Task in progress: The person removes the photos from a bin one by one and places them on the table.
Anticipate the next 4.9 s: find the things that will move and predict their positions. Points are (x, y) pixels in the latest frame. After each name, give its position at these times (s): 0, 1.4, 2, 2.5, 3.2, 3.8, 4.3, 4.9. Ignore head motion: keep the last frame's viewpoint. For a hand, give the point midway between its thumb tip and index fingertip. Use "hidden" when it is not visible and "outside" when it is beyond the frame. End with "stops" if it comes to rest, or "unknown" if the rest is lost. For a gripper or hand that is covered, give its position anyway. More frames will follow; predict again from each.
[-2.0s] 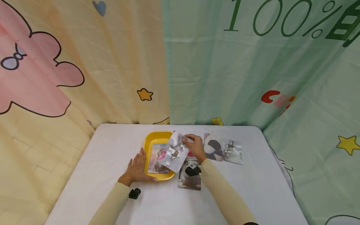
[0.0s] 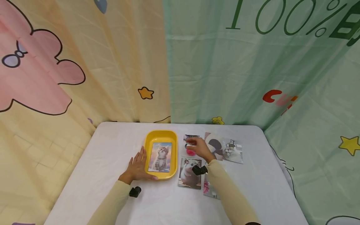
photo of a kitten against a pastel sky: (160, 157) (157, 162) (159, 161) (159, 161) (170, 154) (191, 158) (219, 169) (242, 184)
right hand: (185, 145) (156, 151) (157, 150) (157, 148) (176, 140) (194, 143) (221, 153) (241, 167)

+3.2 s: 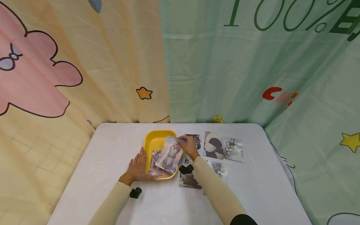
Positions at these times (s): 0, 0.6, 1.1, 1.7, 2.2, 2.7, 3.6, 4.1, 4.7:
photo of a kitten against a pastel sky: (170, 154) (192, 158) (220, 169) (244, 183) stops
right hand: (176, 140) (195, 142) (222, 152) (242, 166) (244, 166) (225, 156) (174, 143) (159, 149) (157, 154)

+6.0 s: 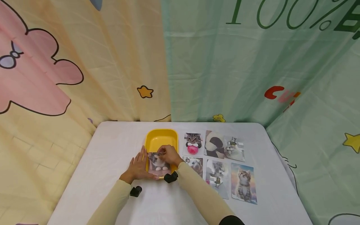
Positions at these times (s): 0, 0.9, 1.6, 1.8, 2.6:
photo of a gray and white cat on a pinkish background: (159, 164) (176, 149) (217, 153) (232, 156) (269, 178)
right hand: (156, 156) (181, 140) (220, 143) (235, 146) (270, 167)

